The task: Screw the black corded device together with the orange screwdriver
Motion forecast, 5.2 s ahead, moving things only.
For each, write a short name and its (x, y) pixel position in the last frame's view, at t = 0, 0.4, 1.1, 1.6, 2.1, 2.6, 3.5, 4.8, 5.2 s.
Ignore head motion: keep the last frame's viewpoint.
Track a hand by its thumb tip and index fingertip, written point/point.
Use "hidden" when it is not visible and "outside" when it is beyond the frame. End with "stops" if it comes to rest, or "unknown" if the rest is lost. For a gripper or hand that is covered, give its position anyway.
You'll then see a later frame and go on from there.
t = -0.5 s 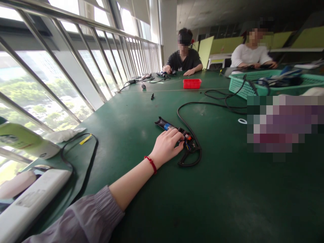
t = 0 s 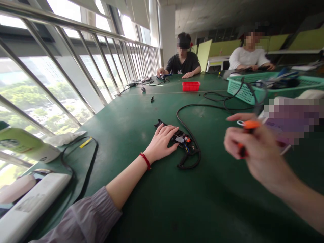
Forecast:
black corded device: (175, 136) (166, 135) (162, 137) stops
orange and black screwdriver: (246, 135) (203, 147) (205, 150) stops
left hand: (178, 144)/(180, 129) (178, 139)/(170, 132) (175, 137)/(167, 134) (172, 137)/(166, 132) (173, 139)/(167, 132) (175, 138)/(167, 132) (175, 138)/(167, 132) stops
right hand: (225, 147)/(225, 136) (203, 157)/(201, 150) (207, 153)/(207, 154) (205, 152)/(205, 152) (206, 152)/(205, 152) (207, 153)/(206, 153) (208, 151)/(207, 151) (210, 156)/(207, 146) (208, 155)/(211, 140)

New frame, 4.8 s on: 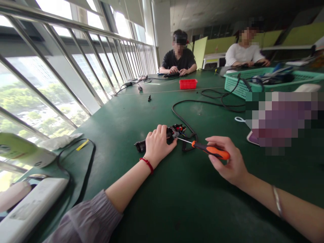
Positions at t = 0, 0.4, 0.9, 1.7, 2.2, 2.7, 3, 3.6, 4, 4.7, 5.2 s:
right hand: (209, 153)/(206, 143) (208, 153)/(210, 137) (209, 148)/(208, 141) (210, 149)/(208, 139) (207, 149)/(207, 141) (208, 150)/(213, 135) (207, 151)/(214, 134) (209, 148)/(208, 136) stops

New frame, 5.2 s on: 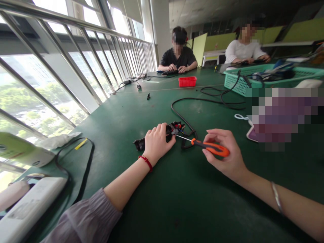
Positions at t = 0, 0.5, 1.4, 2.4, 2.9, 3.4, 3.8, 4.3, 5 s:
black corded device: (158, 135) (159, 135) (158, 135) (159, 135) (158, 135) (162, 139) (164, 140) stops
orange and black screwdriver: (203, 144) (207, 144) (206, 144) (206, 144) (206, 138) (214, 148) (218, 156) (219, 162) (219, 160)
left hand: (173, 135)/(167, 127) (173, 135)/(167, 128) (173, 135)/(167, 128) (173, 135)/(167, 128) (173, 135)/(167, 128) (176, 140)/(171, 131) (174, 145)/(173, 131) stops
right hand: (203, 151)/(206, 135) (207, 145)/(205, 146) (207, 145)/(205, 146) (207, 145)/(205, 146) (208, 144)/(213, 131) (214, 148)/(220, 136) (216, 161)/(221, 144) (215, 163)/(217, 150) (216, 162)/(221, 148)

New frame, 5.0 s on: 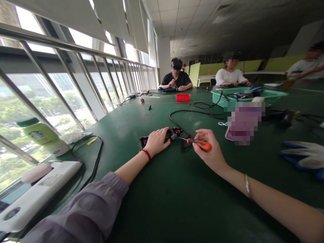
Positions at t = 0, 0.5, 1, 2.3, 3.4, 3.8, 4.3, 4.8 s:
black corded device: (161, 136) (161, 137) (151, 137) (131, 132) (169, 140) stops
orange and black screwdriver: (195, 142) (193, 145) (186, 158) (189, 147) (193, 143) (193, 143) (193, 144) (198, 141)
left hand: (169, 139)/(169, 129) (169, 139)/(166, 128) (158, 139)/(152, 138) (138, 132)/(136, 127) (134, 135)/(137, 134) (132, 136)/(137, 134) (135, 140)/(138, 142) (174, 155)/(177, 155)
right hand: (194, 144)/(196, 134) (191, 147)/(191, 137) (184, 167)/(178, 162) (187, 155)/(182, 149) (190, 153)/(185, 141) (190, 153)/(185, 141) (190, 153)/(185, 141) (193, 148)/(191, 137)

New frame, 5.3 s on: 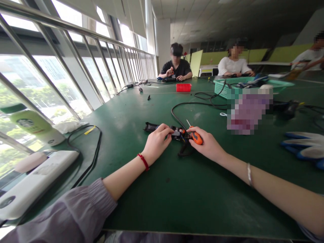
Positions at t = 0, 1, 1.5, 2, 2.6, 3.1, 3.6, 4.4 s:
orange and black screwdriver: (194, 134) (192, 136) (192, 136) (192, 137) (192, 137) (213, 130) (210, 131) (209, 130)
left hand: (169, 135)/(174, 134) (171, 133)/(175, 132) (172, 134)/(175, 133) (176, 136)/(182, 134) (180, 138)/(182, 136) (166, 138)/(165, 126) (172, 142)/(168, 135) (171, 142)/(168, 135)
right hand: (191, 142)/(187, 133) (189, 145)/(184, 135) (189, 145)/(184, 135) (189, 145)/(184, 136) (189, 145)/(184, 133) (209, 125)/(213, 127) (211, 128)/(215, 128) (211, 127)/(215, 127)

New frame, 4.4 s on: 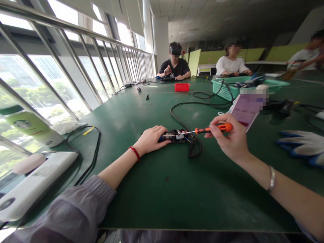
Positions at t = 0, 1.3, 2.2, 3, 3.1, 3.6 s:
orange and black screwdriver: (207, 130) (208, 133) (207, 133) (207, 138) (206, 136) (205, 135)
right hand: (209, 127)/(213, 128) (210, 130)/(212, 124) (214, 133)/(214, 125) (208, 138)/(210, 129) stops

